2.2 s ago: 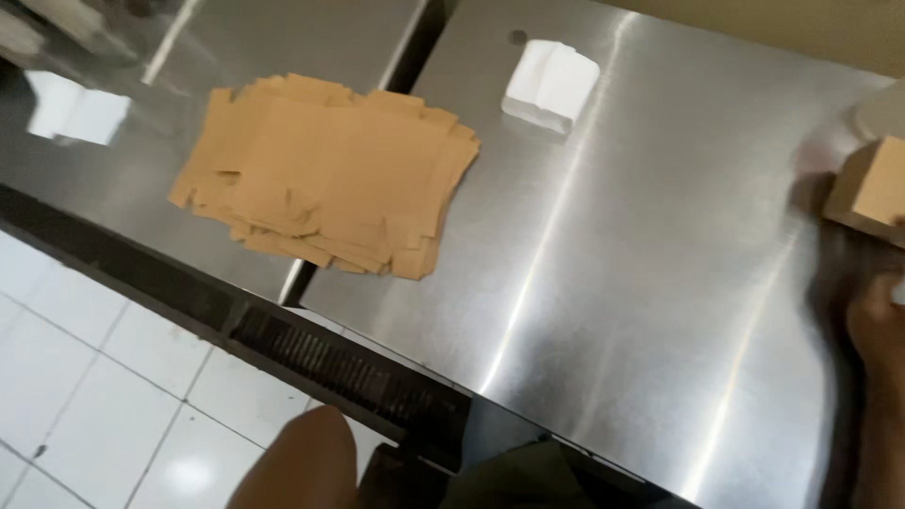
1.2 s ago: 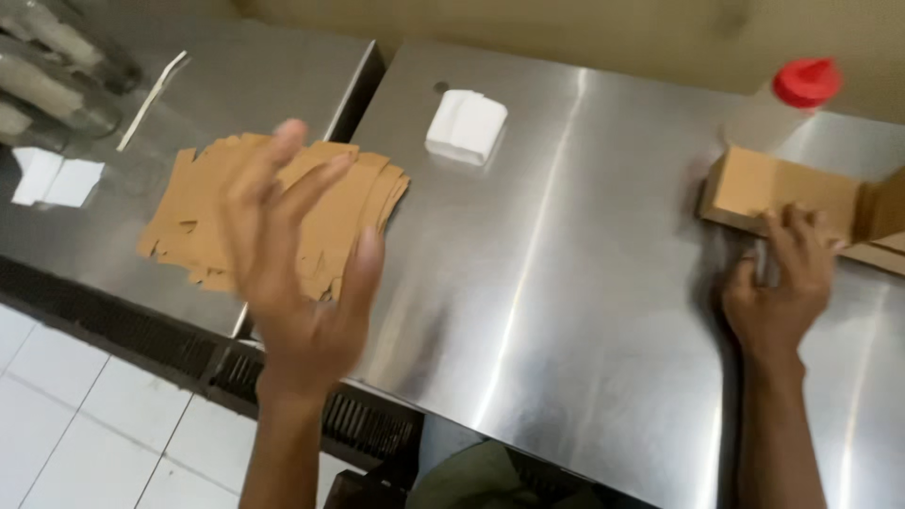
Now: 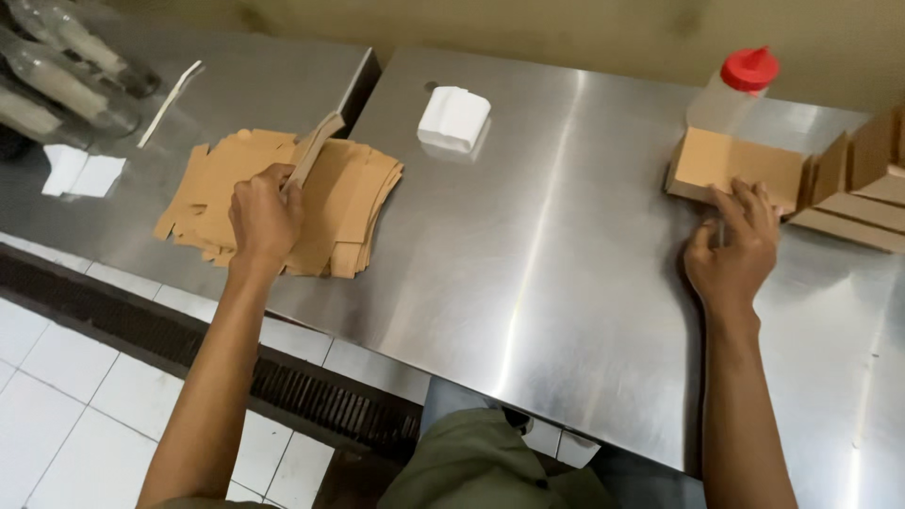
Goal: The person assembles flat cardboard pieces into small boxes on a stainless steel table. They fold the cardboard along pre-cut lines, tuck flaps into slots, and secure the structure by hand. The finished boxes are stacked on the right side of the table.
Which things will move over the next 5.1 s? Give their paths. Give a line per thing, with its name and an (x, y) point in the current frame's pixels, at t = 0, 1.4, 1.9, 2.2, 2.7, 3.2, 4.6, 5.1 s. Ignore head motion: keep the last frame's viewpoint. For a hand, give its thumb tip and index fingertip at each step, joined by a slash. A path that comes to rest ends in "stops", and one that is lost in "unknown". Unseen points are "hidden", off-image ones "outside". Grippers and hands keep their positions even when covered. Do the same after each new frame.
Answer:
flat brown cardboard box blank: (283, 181) hidden hidden hidden (562, 361) (558, 380) (555, 397) (558, 380)
right hand: (718, 223)/(712, 188) (686, 229)/(693, 201) (717, 240)/(731, 253) (733, 313)/(723, 297) (720, 348)/(719, 321) (597, 319)/(613, 267) (608, 305)/(612, 257) (600, 308)/(613, 263)

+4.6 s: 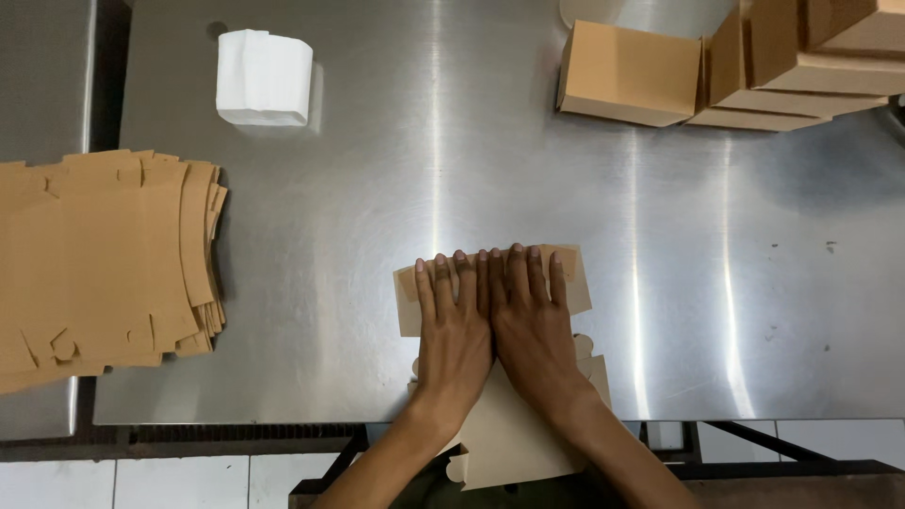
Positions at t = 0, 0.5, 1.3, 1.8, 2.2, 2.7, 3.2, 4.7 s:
flat brown cardboard box blank: (498, 365) (500, 373) (497, 370) (495, 371) (498, 377) (496, 375) (508, 381) (523, 380)
left hand: (478, 310)/(476, 261) (475, 323)/(480, 262) (440, 336)/(448, 276) (443, 324)/(446, 272) (426, 330)/(385, 279) (437, 328)/(430, 282) (467, 321)/(445, 279) (494, 273)/(502, 248)
right hand: (508, 306)/(492, 254) (501, 313)/(496, 261) (467, 323)/(457, 266) (466, 319)/(455, 267) (469, 323)/(450, 268) (446, 322)/(436, 272) (477, 318)/(479, 264) (607, 319)/(611, 280)

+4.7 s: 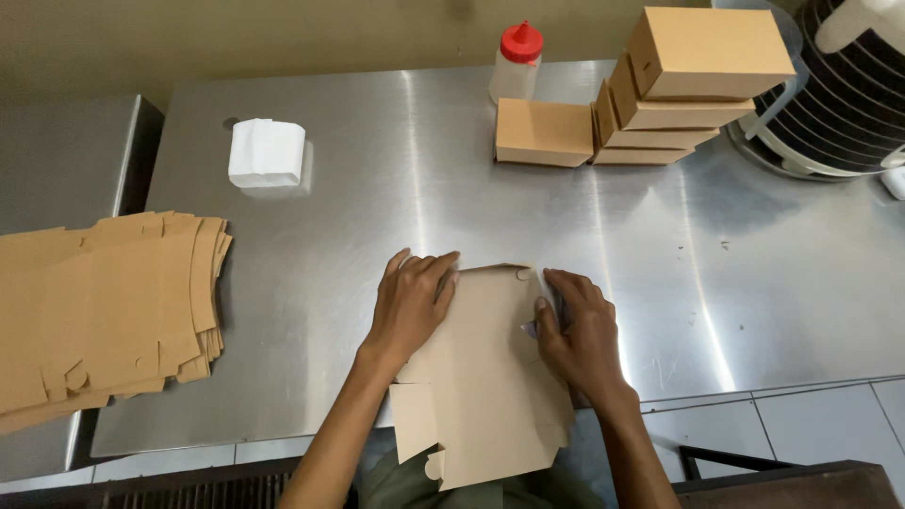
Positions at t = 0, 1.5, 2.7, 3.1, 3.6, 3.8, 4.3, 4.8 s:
flat brown cardboard box blank: (484, 368) (458, 344) (464, 340) (462, 341) (458, 341) (453, 345) (451, 357) (444, 372)
left hand: (451, 281)/(457, 262) (485, 296)/(482, 289) (486, 306)/(486, 283) (486, 305)/(485, 282) (484, 306)/(486, 283) (472, 301)/(474, 280) (377, 337)/(365, 304) (405, 377)/(399, 317)
right hand: (542, 303)/(543, 274) (496, 268)/(509, 291) (504, 296)/(528, 306) (505, 303)/(529, 311) (506, 319)/(528, 319) (505, 320)/(526, 321) (508, 327)/(503, 304) (481, 366)/(486, 320)

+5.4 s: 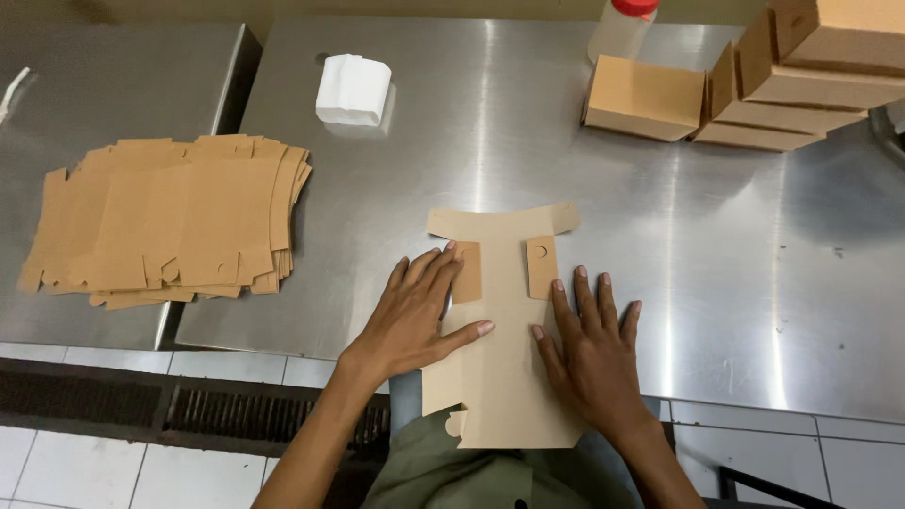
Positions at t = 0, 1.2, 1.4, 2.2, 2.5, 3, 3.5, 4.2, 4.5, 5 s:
left hand: (487, 325)/(462, 260) (503, 325)/(480, 287) (475, 285)/(463, 249) (455, 272)/(460, 247) (454, 279)/(458, 253) (468, 308)/(458, 257) (481, 345)/(461, 282) (473, 318)/(455, 284) (475, 301)/(446, 270) (430, 290)/(422, 260)
right hand: (538, 334)/(556, 281) (542, 328)/(558, 275) (545, 326)/(556, 279) (545, 325)/(555, 278) (545, 325)/(555, 277) (546, 325)/(555, 277) (547, 327)/(557, 278) (535, 303)/(560, 289) (573, 291)/(574, 279) (578, 294)/(596, 261)

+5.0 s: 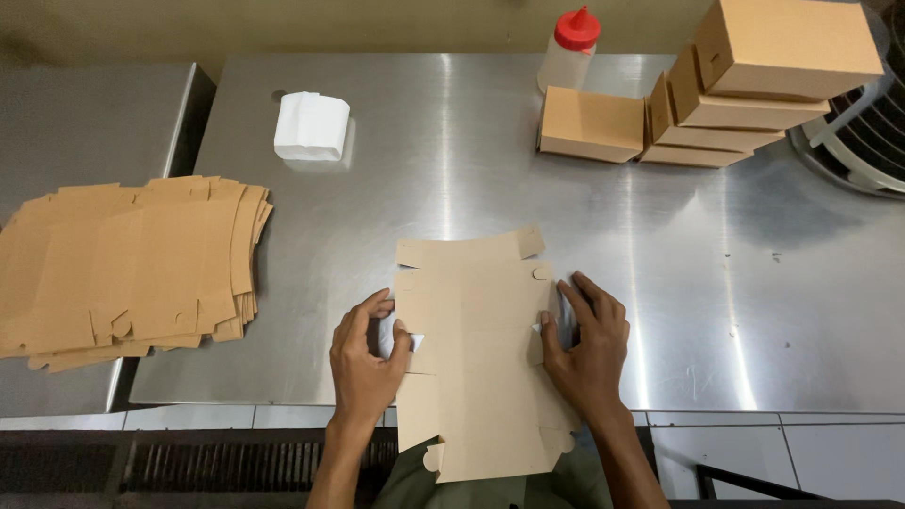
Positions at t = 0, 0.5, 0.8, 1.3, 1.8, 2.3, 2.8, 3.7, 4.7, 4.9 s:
left hand: (399, 326)/(389, 296) (401, 323)/(396, 295) (401, 320)/(398, 296) (404, 322)/(395, 292) (444, 345)/(431, 286) (441, 327)/(424, 286) (402, 318)/(400, 227) (442, 319)/(464, 279) (457, 320)/(457, 263) (458, 315)/(461, 263)
right hand: (545, 318)/(559, 284) (531, 321)/(526, 292) (506, 324)/(497, 302) (500, 297)/(505, 269) (522, 334)/(519, 296) (534, 319)/(541, 289) (549, 310)/(543, 215) (531, 306)/(506, 273) (476, 322)/(470, 270) (474, 319)/(471, 268)

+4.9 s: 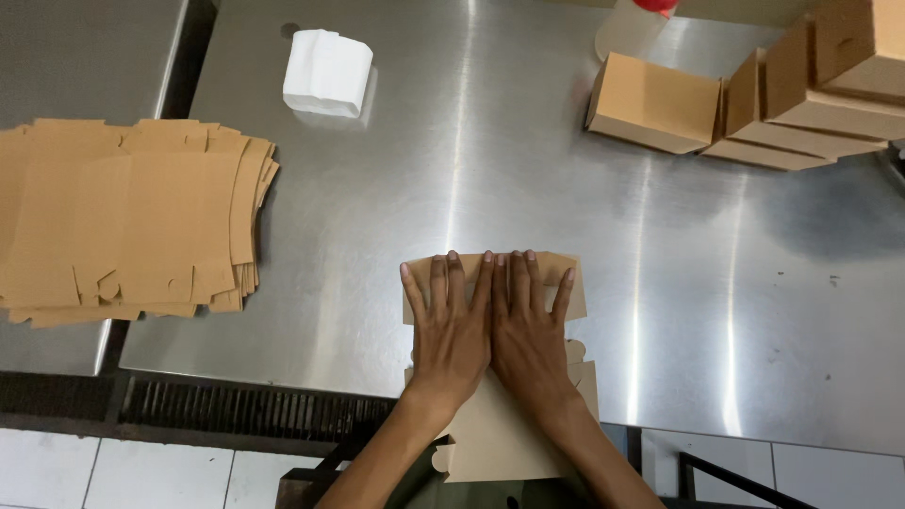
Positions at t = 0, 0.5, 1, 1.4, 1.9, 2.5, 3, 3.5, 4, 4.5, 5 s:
left hand: (479, 314)/(488, 256) (505, 303)/(486, 257) (500, 294)/(487, 257) (488, 257)/(476, 248) (489, 260)/(516, 214) (507, 280)/(527, 246) (511, 279)/(526, 245) (512, 277)/(525, 243) (514, 278)/(528, 245) (517, 275)/(530, 245) (445, 285)/(417, 232)
right hand: (494, 317)/(497, 261) (503, 305)/(499, 261) (513, 296)/(501, 258) (567, 258)/(564, 240) (559, 271)/(553, 247) (556, 256)/(553, 233) (535, 215)/(573, 182) (532, 221)/(570, 181) (535, 226)/(572, 181) (537, 236)/(570, 182) (548, 232)/(570, 191)

